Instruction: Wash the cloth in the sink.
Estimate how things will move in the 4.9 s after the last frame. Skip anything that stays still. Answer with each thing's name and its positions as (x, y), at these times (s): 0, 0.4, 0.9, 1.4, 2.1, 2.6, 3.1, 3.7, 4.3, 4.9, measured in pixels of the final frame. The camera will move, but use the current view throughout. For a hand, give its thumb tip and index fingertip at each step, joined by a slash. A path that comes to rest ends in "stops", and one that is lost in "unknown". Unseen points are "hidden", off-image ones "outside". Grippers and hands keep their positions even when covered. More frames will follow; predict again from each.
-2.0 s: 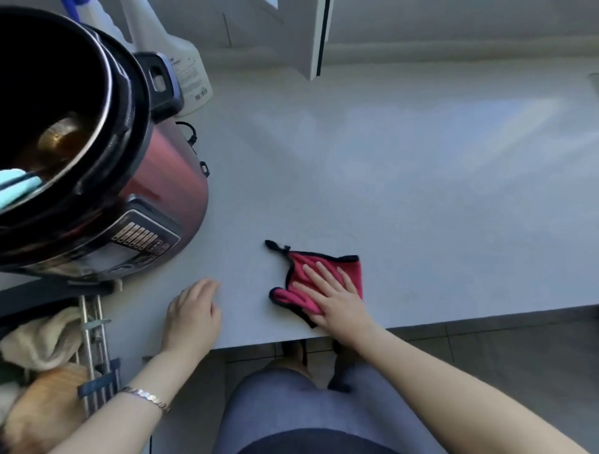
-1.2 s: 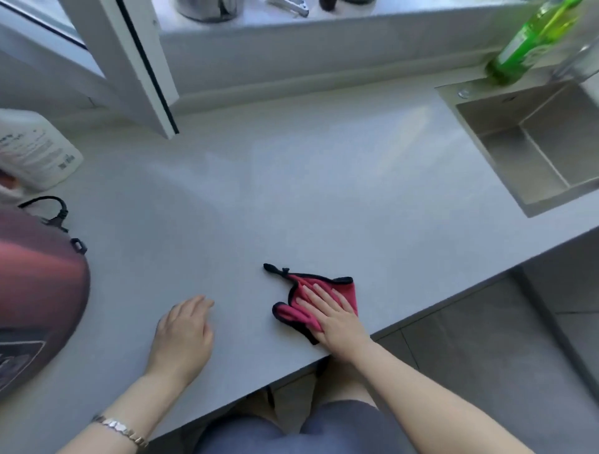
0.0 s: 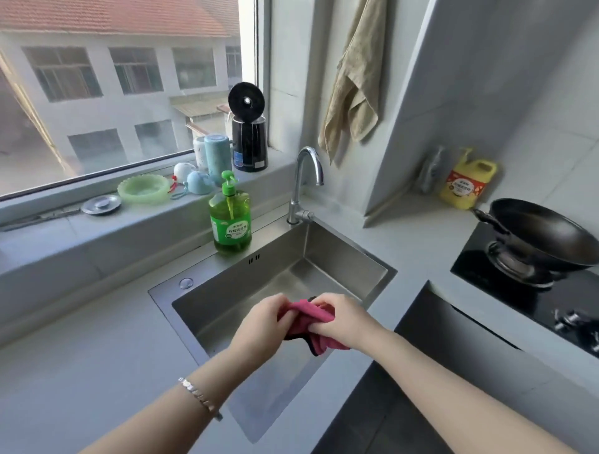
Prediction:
pink cloth with black trim: (310, 325) (341, 248) (325, 224) (323, 224) (325, 221) (334, 224) (330, 232) (321, 212) (322, 218) (326, 222)
left hand: (293, 309)/(287, 318) (325, 229)/(325, 235) (316, 211)/(319, 215) (314, 212)/(316, 215) (323, 207)/(325, 204) (333, 234)/(319, 229) (307, 239)/(309, 232) (314, 211)/(324, 210) (304, 217)/(308, 222) (314, 209)/(323, 218)
right hand: (309, 326)/(307, 314) (337, 249)/(337, 241) (335, 211)/(324, 210) (324, 214)/(307, 214) (328, 227)/(329, 226) (331, 212)/(326, 209) (335, 223)/(342, 220) (310, 208)/(314, 211) (322, 207)/(322, 212) (313, 212)/(324, 217)

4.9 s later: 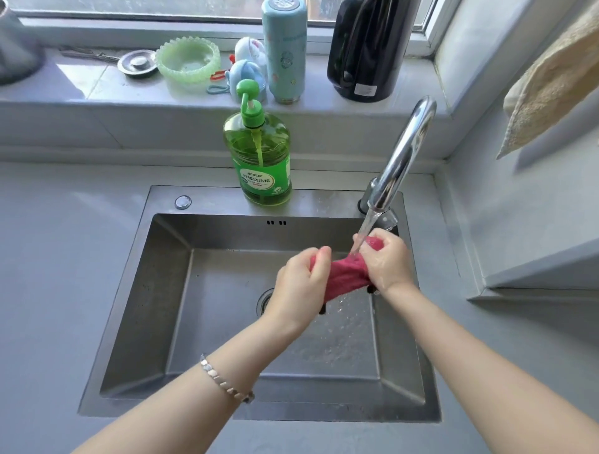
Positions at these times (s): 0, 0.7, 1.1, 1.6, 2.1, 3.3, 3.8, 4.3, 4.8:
pink cloth with black trim: (344, 273) (346, 258) (343, 273) (344, 282) (335, 294) (335, 287) (350, 293) (334, 320) (330, 325)
left hand: (325, 242)/(319, 274) (329, 245)/(351, 263) (310, 247)/(307, 264) (333, 267)/(328, 284) (357, 266)/(358, 288) (343, 309)/(353, 284) (345, 304)/(349, 297) (335, 309)/(347, 309) (337, 359)/(341, 357)
right hand: (357, 233)/(366, 254) (330, 239)/(335, 260) (367, 236)/(371, 265) (352, 235)/(358, 257) (339, 277)/(338, 270) (346, 334)/(331, 257) (354, 302)/(359, 286) (336, 347)/(352, 308) (344, 331)/(348, 311)

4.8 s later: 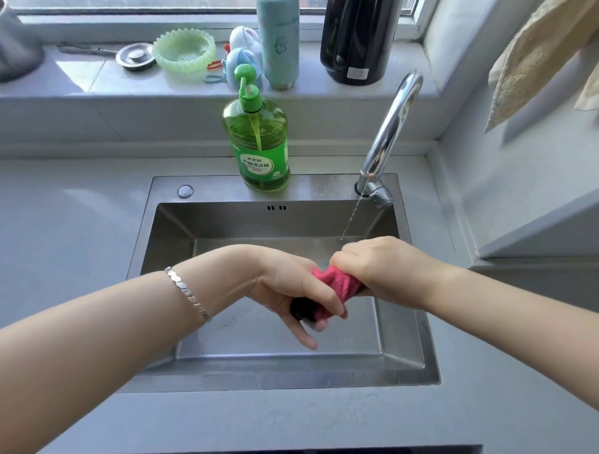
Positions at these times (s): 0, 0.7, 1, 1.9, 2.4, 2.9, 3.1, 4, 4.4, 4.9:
pink cloth with black trim: (332, 287) (343, 261) (341, 270) (320, 276) (332, 289) (361, 283) (349, 290) (304, 281) (297, 292) (322, 290)
left hand: (340, 314)/(343, 314) (334, 233)/(338, 265) (332, 242)/(331, 283) (310, 274)/(321, 282) (268, 291)/(260, 261) (297, 320)/(298, 328) (282, 292)/(282, 293) (259, 265)/(279, 243) (229, 286)/(245, 264) (255, 302)/(257, 273)
right hand: (346, 295)/(349, 275) (336, 275)/(363, 285) (330, 283)/(356, 292) (327, 265)/(320, 285) (361, 254)/(357, 257) (411, 232)/(399, 232) (400, 256)/(397, 242) (324, 276)/(312, 294) (351, 284)/(349, 280) (394, 296)/(388, 272)

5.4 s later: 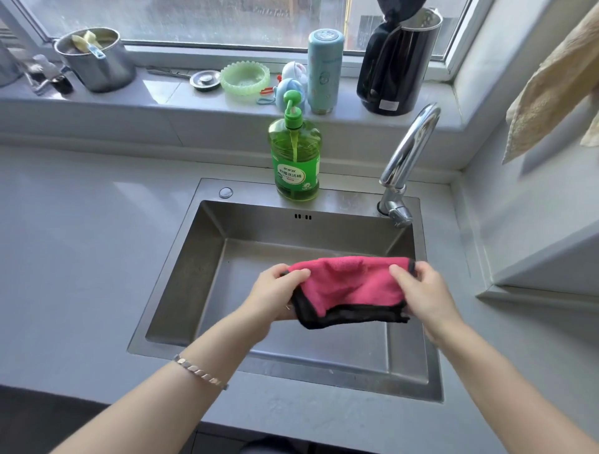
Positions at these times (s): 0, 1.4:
pink cloth with black trim: (352, 289) (147, 105)
left hand: (309, 274)/(311, 276) (129, 109)/(138, 99)
right hand: (389, 265)/(390, 269) (158, 108)/(158, 92)

